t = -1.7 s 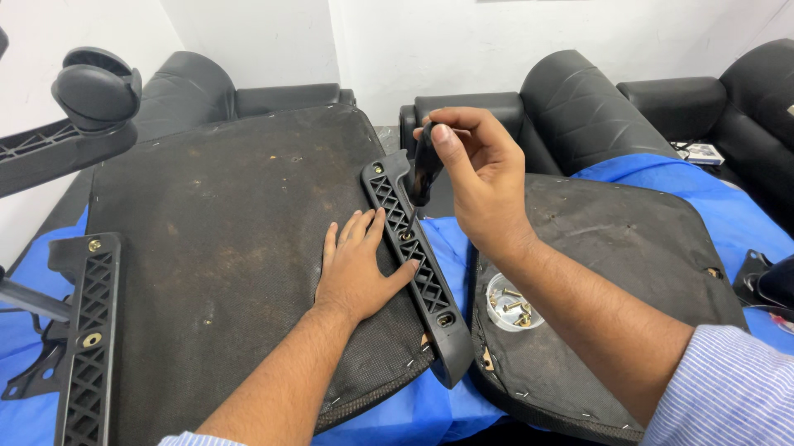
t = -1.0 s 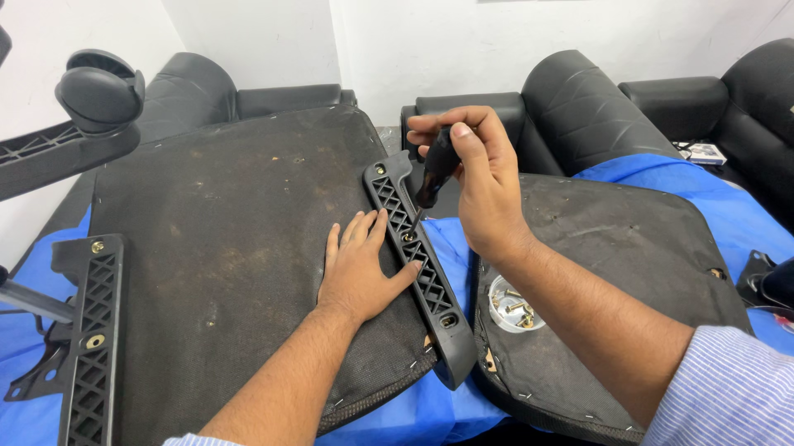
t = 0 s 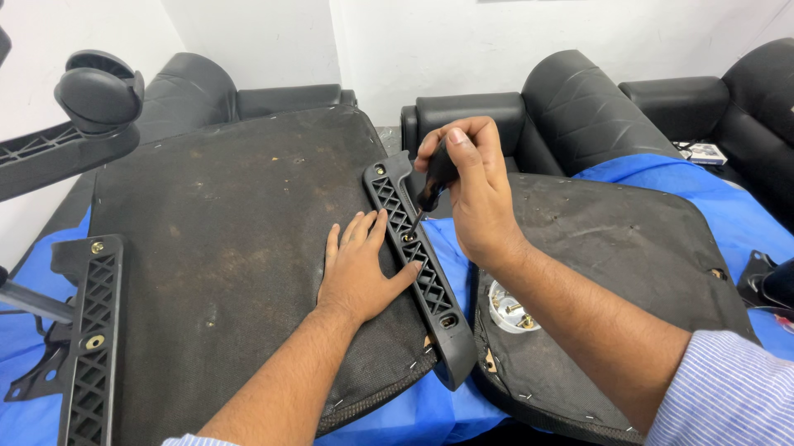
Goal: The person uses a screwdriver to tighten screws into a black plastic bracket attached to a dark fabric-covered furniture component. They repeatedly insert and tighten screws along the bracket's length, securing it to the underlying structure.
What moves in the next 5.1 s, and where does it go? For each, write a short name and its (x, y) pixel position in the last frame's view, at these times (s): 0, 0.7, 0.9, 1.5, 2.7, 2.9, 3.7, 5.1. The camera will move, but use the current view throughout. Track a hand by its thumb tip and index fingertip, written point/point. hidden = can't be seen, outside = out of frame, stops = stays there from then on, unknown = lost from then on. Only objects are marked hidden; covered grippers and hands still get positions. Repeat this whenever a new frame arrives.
right hand: (457, 130)/(444, 136) (459, 132)/(428, 139) (467, 131)/(432, 139) (458, 135)/(444, 130) (458, 131)/(443, 141) (464, 134)/(427, 148) (469, 130)/(452, 134) (475, 129)/(436, 136)

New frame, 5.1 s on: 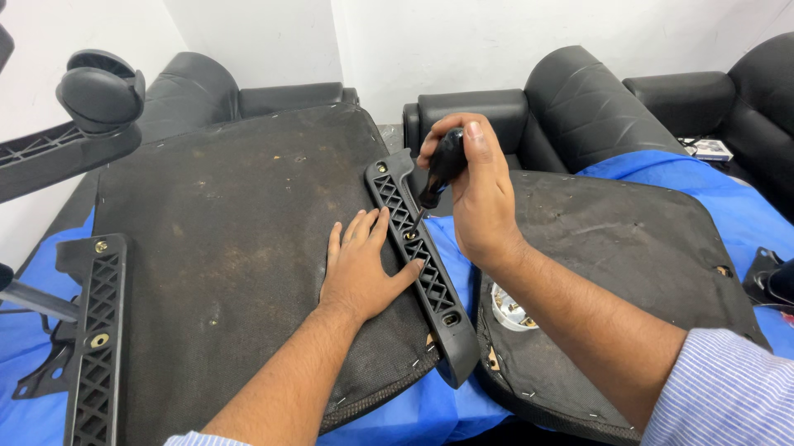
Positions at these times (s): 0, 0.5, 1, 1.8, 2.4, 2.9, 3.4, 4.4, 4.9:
right hand: (476, 127)/(437, 134) (469, 141)/(449, 129) (475, 134)/(439, 139) (466, 119)/(457, 124) (470, 112)/(454, 120) (444, 123)/(433, 156) (462, 134)/(431, 136) (462, 119)/(423, 134) (469, 119)/(440, 148)

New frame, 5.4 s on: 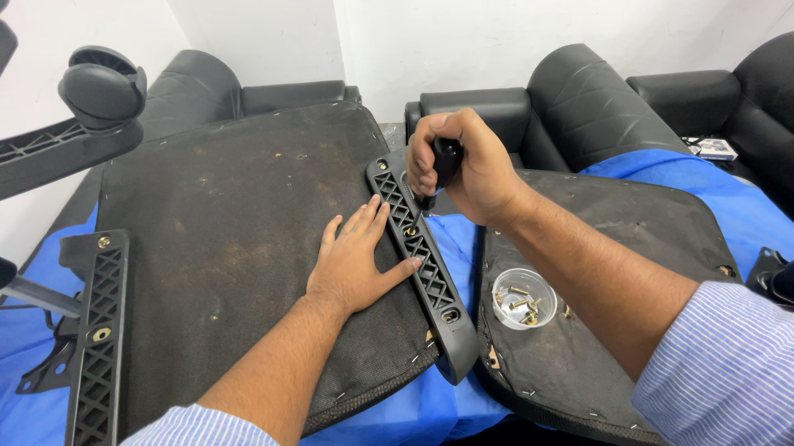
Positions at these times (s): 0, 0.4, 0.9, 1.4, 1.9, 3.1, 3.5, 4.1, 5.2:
black-handled screwdriver: (442, 170) (428, 170) (436, 170) (435, 168) (422, 174) (427, 170) (436, 168) (436, 172) (446, 171)
right hand: (439, 119)/(434, 164) (447, 120)/(413, 128) (447, 117)/(427, 148) (438, 124)/(424, 134) (440, 125)/(408, 144) (442, 118)/(418, 134) (442, 116)/(429, 133) (444, 128)/(427, 157) (452, 120)/(438, 159)

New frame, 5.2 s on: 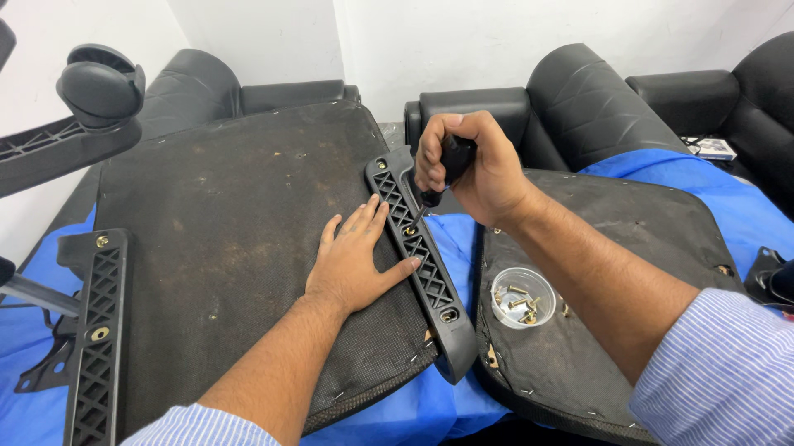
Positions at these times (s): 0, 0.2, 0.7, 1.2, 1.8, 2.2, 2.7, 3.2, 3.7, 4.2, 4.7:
black-handled screwdriver: (448, 168) (435, 166) (438, 165) (436, 165) (449, 168) (436, 162) (442, 166) (428, 164) (453, 166) (437, 157) (454, 167)
right hand: (453, 118)/(440, 157) (446, 118)/(437, 135) (465, 104)/(427, 135) (445, 117)/(432, 133) (462, 108)/(443, 157) (447, 112)/(436, 124) (456, 106)/(433, 149) (436, 110)/(426, 126) (453, 111)/(447, 158) (460, 91)/(433, 113) (463, 107)/(447, 151)

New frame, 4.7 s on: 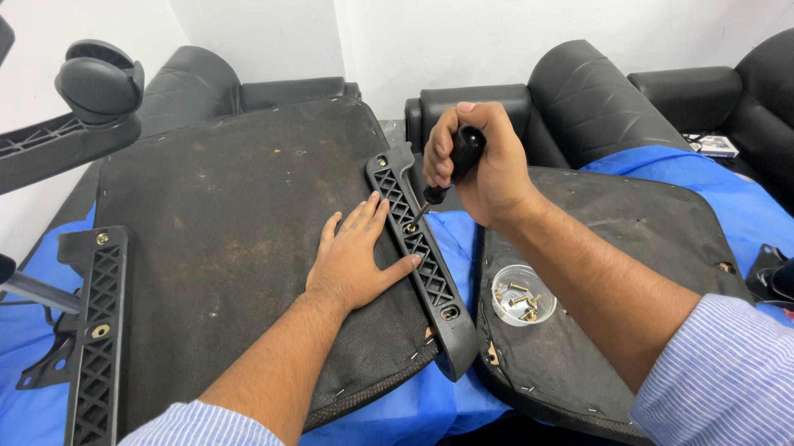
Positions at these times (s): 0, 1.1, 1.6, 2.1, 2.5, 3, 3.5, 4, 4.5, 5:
black-handled screwdriver: (455, 165) (448, 161) (438, 152) (442, 158) (442, 152) (434, 162) (448, 162) (429, 157) (446, 164) (434, 153)
right hand: (465, 104)/(448, 148) (464, 116)/(447, 124) (468, 93)/(432, 107) (465, 101)/(447, 117) (479, 90)/(441, 108) (448, 106)/(431, 122) (467, 95)/(443, 139) (441, 101)/(430, 112) (460, 114)/(434, 152) (459, 99)/(424, 111)

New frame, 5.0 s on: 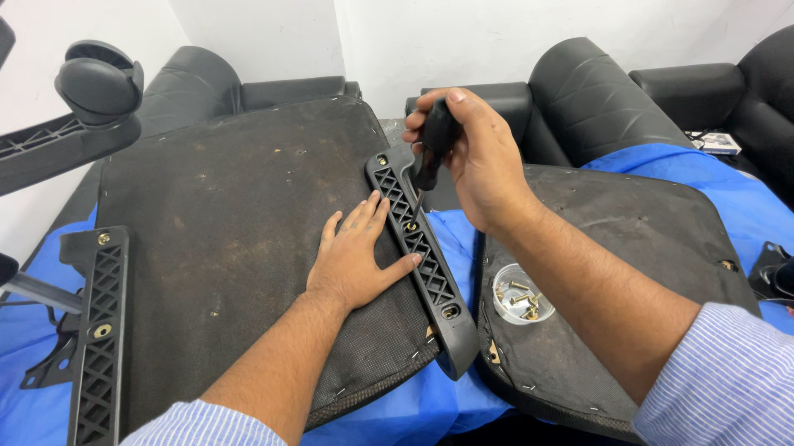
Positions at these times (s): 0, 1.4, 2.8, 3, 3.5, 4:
right hand: (459, 97)/(424, 109) (458, 96)/(423, 114) (448, 102)/(435, 115) (450, 110)/(435, 126) (444, 105)/(427, 117) (450, 97)/(438, 109)

